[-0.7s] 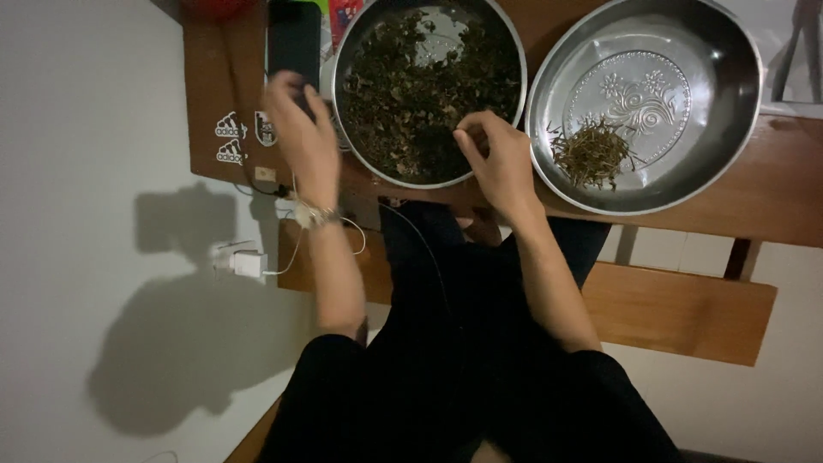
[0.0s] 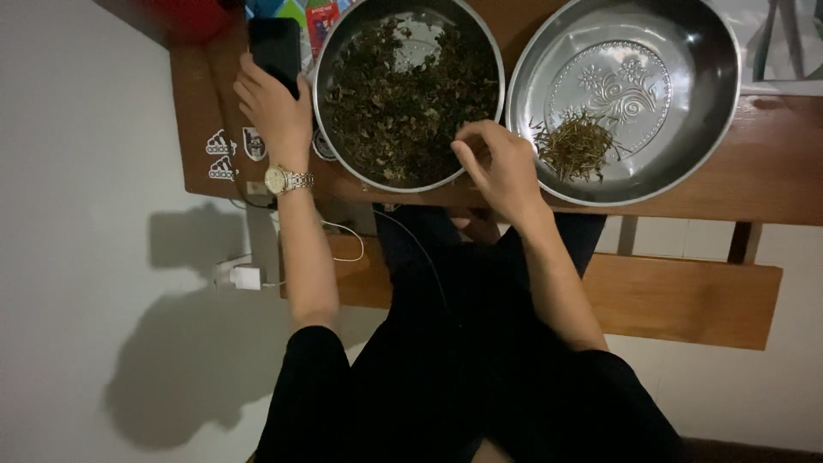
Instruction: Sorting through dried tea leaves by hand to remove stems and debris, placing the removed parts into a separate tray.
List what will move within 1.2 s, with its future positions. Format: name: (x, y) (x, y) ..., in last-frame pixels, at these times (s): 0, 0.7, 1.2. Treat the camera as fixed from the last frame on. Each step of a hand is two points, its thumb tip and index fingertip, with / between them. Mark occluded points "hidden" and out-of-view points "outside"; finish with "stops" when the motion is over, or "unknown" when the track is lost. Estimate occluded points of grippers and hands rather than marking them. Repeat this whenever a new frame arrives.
left hand: (297, 75)/(247, 54) (298, 93)/(289, 86) (403, 155)/(390, 126)
right hand: (455, 143)/(458, 138) (452, 145)/(455, 135) (421, 147)/(417, 122)

